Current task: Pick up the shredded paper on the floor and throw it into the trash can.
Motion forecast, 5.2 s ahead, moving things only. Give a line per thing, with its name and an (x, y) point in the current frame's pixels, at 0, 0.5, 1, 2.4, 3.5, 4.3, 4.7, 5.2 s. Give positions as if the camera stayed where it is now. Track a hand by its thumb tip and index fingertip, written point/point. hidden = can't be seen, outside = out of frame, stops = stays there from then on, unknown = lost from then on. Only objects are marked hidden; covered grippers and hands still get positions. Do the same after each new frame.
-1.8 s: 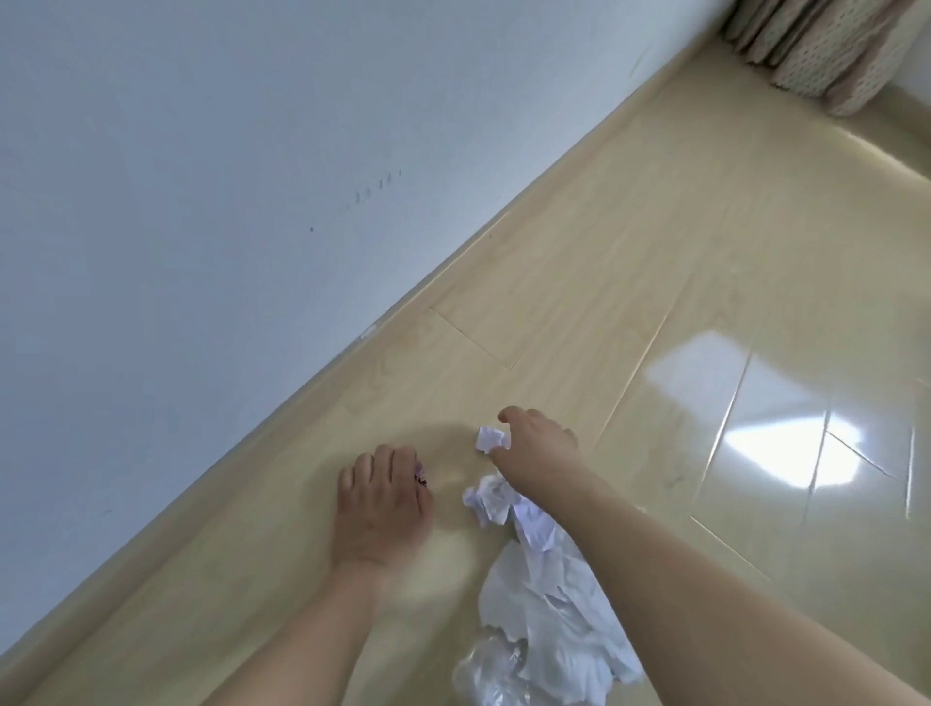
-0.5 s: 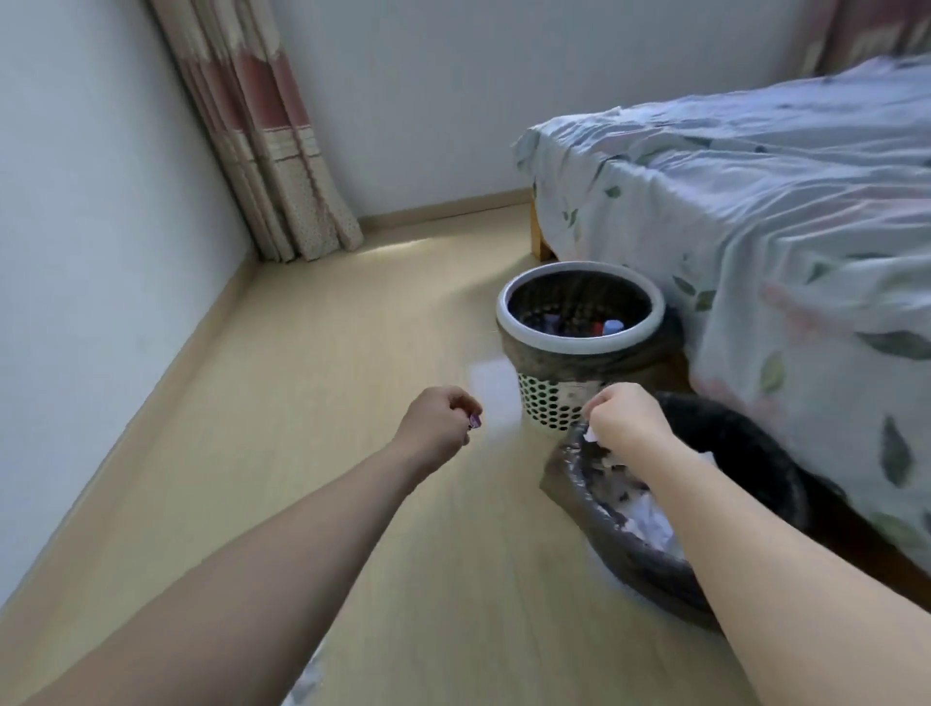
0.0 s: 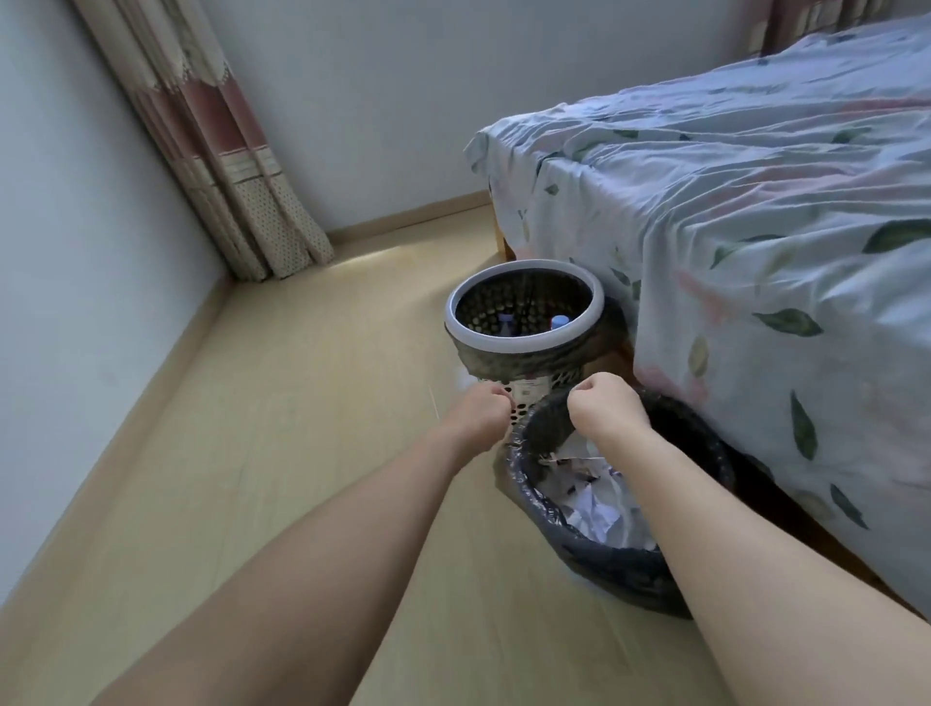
crumpled white paper scrap: outside outside outside outside (496, 425) hidden hidden hidden
crumpled white paper piece: outside outside (150, 687) outside (559, 425) hidden hidden hidden
small white paper scrap: hidden hidden hidden hidden hidden (145, 677) (145, 677) (127, 674)
left hand: (495, 411)/(514, 417) outside outside outside (474, 442)/(482, 453) outside (133, 679)/(140, 670) (100, 680)/(103, 690)
right hand: (580, 394)/(573, 392) (135, 657)/(134, 641) (107, 698)/(112, 680) (62, 692)/(71, 697) (561, 416)/(575, 420) (153, 647)/(146, 654) (176, 635)/(166, 635) (179, 623)/(185, 627)

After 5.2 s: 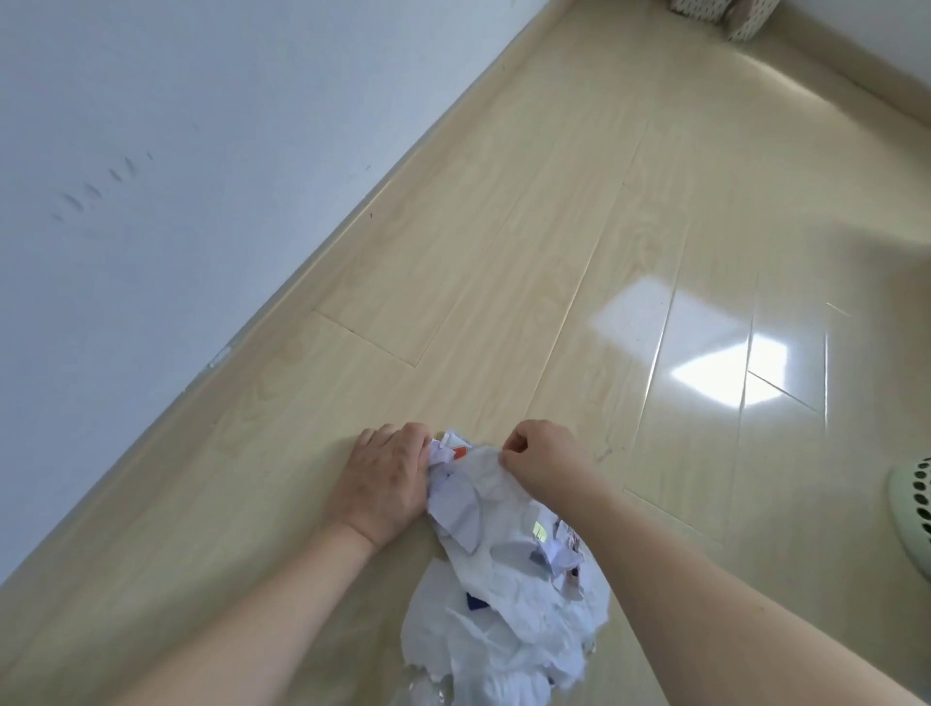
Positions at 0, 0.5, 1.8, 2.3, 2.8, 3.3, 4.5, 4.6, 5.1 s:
white tissue sheet: (495, 492) (548, 546) outside hidden hidden hidden hidden hidden hidden
lavender-white paper scrap: (454, 505) (454, 505) (454, 505) (454, 505) (440, 513) (523, 501) hidden hidden hidden
flat grayish paper scrap: (524, 556) (524, 556) (524, 556) (524, 556) (551, 537) (727, 563) hidden hidden hidden
left hand: (422, 445)/(417, 455) (412, 438)/(409, 448) outside (409, 521)/(423, 525) (436, 532)/(419, 502) (526, 502)/(498, 513) (731, 572)/(683, 549) (526, 522)/(519, 483) (435, 447)/(441, 428)
right hand: (513, 452)/(509, 455) (594, 506)/(594, 503) outside (609, 608)/(591, 576) (572, 554)/(583, 586) (809, 582)/(782, 590) outside (810, 663)/(762, 580) (510, 493)/(502, 479)

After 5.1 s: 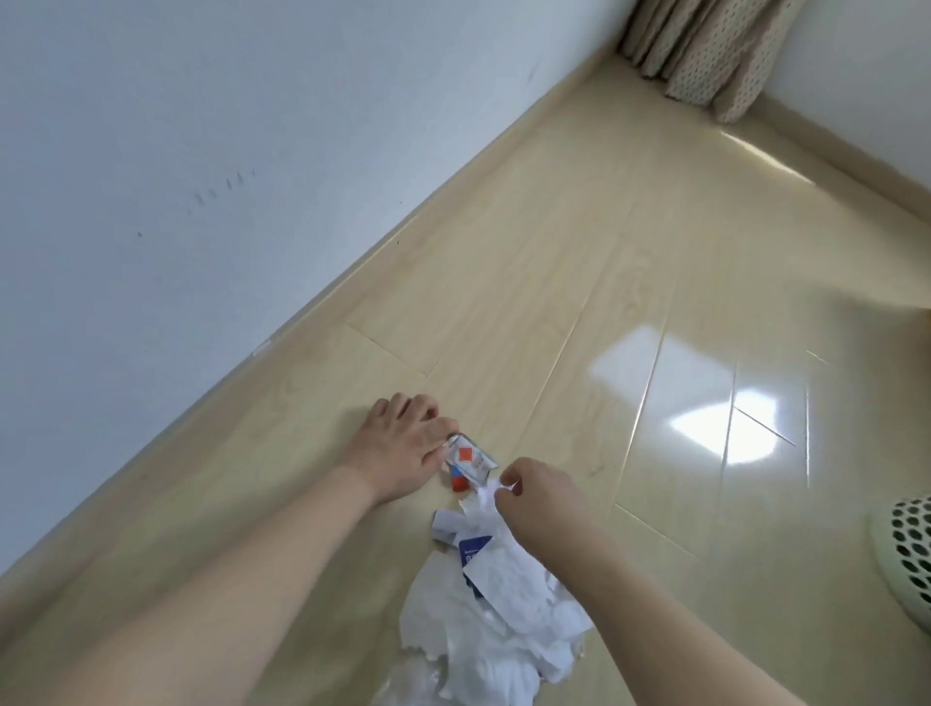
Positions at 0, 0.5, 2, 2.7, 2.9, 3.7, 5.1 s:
white sachet with red diamond: (470, 457) (442, 410) (457, 409) outside hidden hidden hidden
white wrapper with red print: (551, 530) (551, 530) (551, 530) hidden hidden (544, 525) outside
large torn white tissue: (512, 582) (512, 582) (512, 582) hidden hidden (586, 594) outside
left hand: (441, 446)/(447, 431) (413, 418)/(409, 396) (449, 410)/(437, 424) outside outside (621, 596)/(593, 579) outside
right hand: (508, 486)/(501, 477) (445, 453)/(459, 451) (580, 461)/(580, 461) outside outside (637, 614)/(627, 599) outside

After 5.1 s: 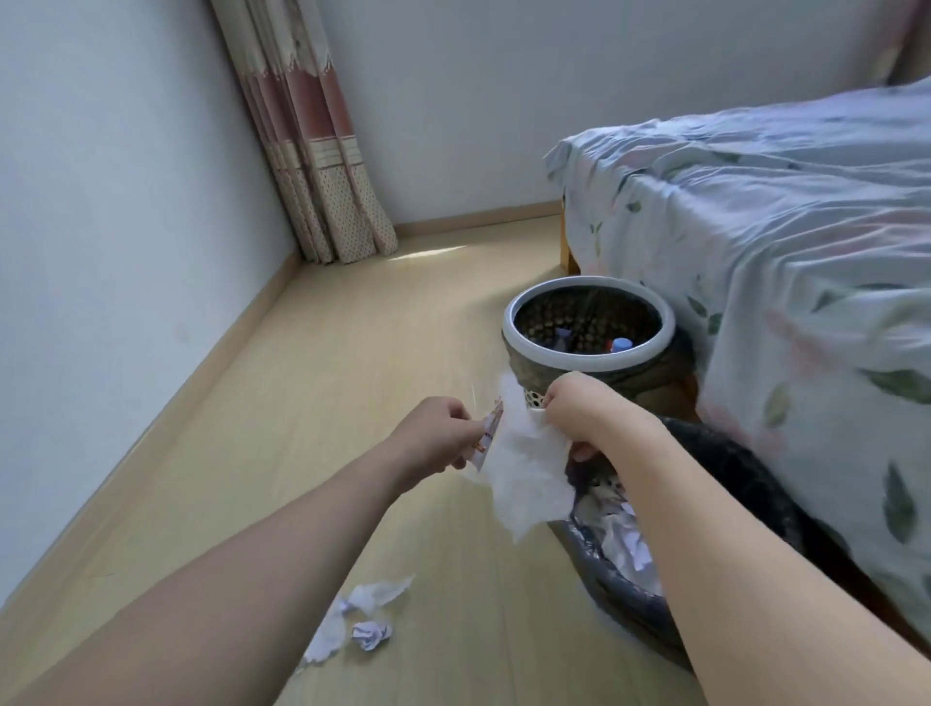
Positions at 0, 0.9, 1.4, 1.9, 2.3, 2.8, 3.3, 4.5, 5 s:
large torn white tissue: (527, 463) hidden hidden (723, 481) hidden hidden hidden hidden hidden
crumpled printed paper ball: (371, 635) (371, 635) (384, 670) (494, 449) hidden hidden hidden hidden hidden
small white tissue scrap: (378, 594) (378, 594) (387, 590) (536, 438) hidden hidden hidden hidden hidden
narrow white paper strip: hidden (285, 552) (285, 552) (285, 552) (285, 552) (285, 552) (280, 553) (628, 477) hidden
square white tissue piece: (327, 633) (327, 633) (327, 633) (327, 633) (327, 633) (327, 633) (318, 618) (704, 517) (692, 509)
left hand: (477, 433)/(469, 440) (324, 567)/(339, 568) (367, 662)/(365, 668) (484, 472)/(486, 480) (591, 458)/(592, 462) (231, 573)/(241, 574) (265, 551)/(266, 555) (630, 448)/(628, 460) (374, 442)/(385, 446)
right hand: (552, 411)/(553, 420) (410, 545)/(401, 527) (393, 592)/(411, 595) (570, 433)/(563, 431) (661, 457)/(668, 449) (339, 589)/(347, 570) (325, 573)/(335, 587) (735, 466)/(735, 467) (431, 457)/(424, 440)

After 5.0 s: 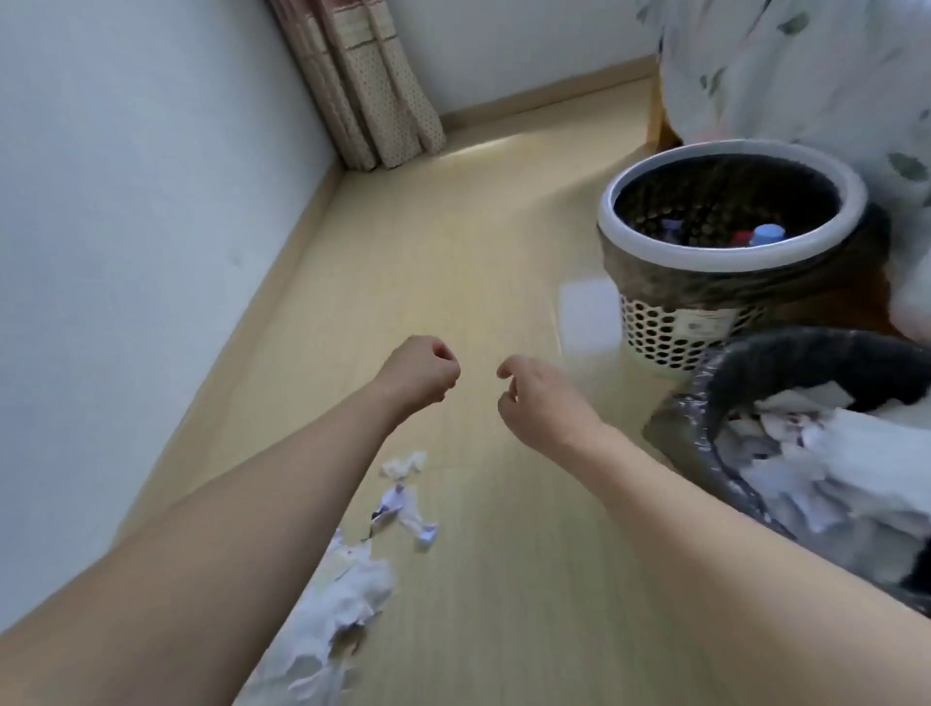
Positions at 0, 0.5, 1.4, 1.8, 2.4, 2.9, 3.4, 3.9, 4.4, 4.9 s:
blue and white printed scrap: (390, 504) (394, 502) (503, 369) hidden hidden hidden hidden hidden hidden hidden
tiny bluish paper scrap: (426, 536) (471, 502) (591, 412) hidden hidden hidden hidden hidden hidden hidden
twisted white tissue scrap: (403, 466) (403, 466) (403, 466) (403, 466) (404, 464) (415, 461) (443, 431) (796, 404) hidden hidden
pointed white tissue strip: (412, 514) (412, 514) (412, 514) (412, 514) (412, 514) (417, 531) (517, 456) (905, 420) hidden hidden
left hand: (444, 374)/(456, 378) (380, 506)/(369, 505) (502, 382)/(484, 400) (779, 395)/(762, 407) (388, 456)/(379, 451) (395, 465)/(395, 459) (430, 428)/(426, 447) (799, 395)/(812, 413) (768, 384)/(773, 373) (355, 426)/(374, 423)
right hand: (512, 391)/(501, 369) (415, 527)/(412, 522) (585, 408)/(596, 400) (908, 408)/(894, 416) (437, 524)/(436, 498) (427, 529)/(429, 525) (527, 433)/(532, 443) (920, 406)/(912, 411) (858, 439)/(849, 431) (471, 426)/(462, 409)

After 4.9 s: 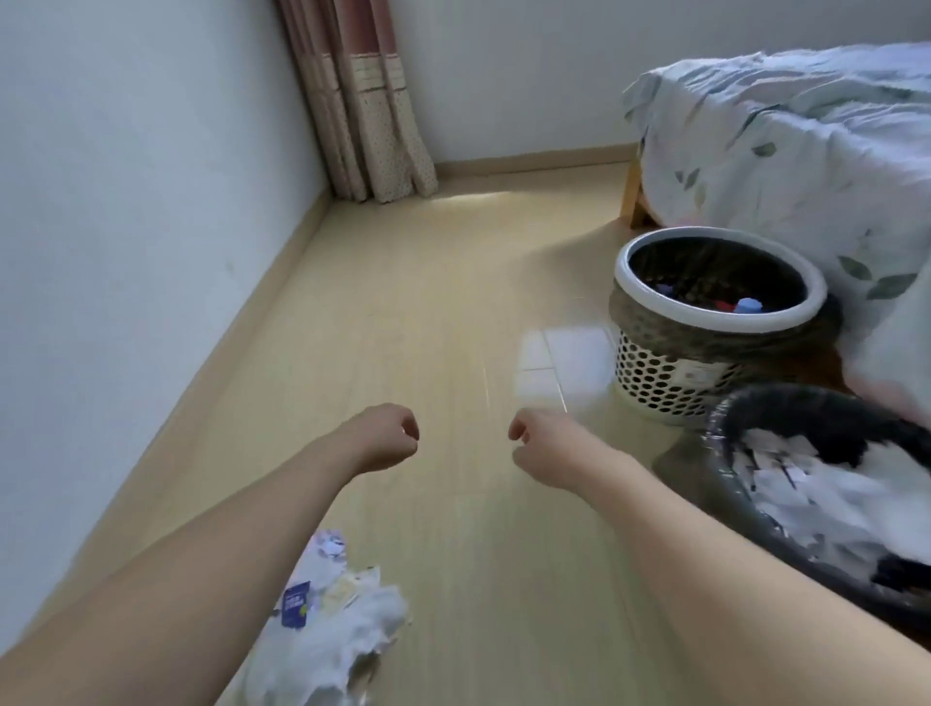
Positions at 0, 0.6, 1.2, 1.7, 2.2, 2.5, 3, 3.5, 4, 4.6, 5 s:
crumpled lavender printed paper: (330, 546) (335, 548) (326, 511) (300, 492) (445, 408) (762, 416) hidden hidden hidden hidden hidden
rectangular white tissue scrap: (313, 566) (313, 566) (313, 566) (313, 566) (313, 566) (313, 566) (308, 546) (303, 526) (306, 513) stops
left hand: (404, 442)/(416, 441) (331, 531)/(310, 536) (310, 493)/(311, 502) (283, 483)/(281, 488) (439, 385)/(428, 395) (770, 388)/(748, 393) (517, 407)/(525, 415) (285, 534)/(281, 524) (281, 527)/(284, 529) stops
right hand: (526, 446)/(511, 431) (367, 552)/(378, 547) (379, 537)/(380, 536) (389, 500)/(383, 505) (594, 426)/(588, 432) (884, 470)/(877, 481) (680, 399)/(682, 410) (357, 534)/(355, 533) (325, 607)/(343, 588) (342, 595)/(337, 592) (337, 568)/(340, 559)

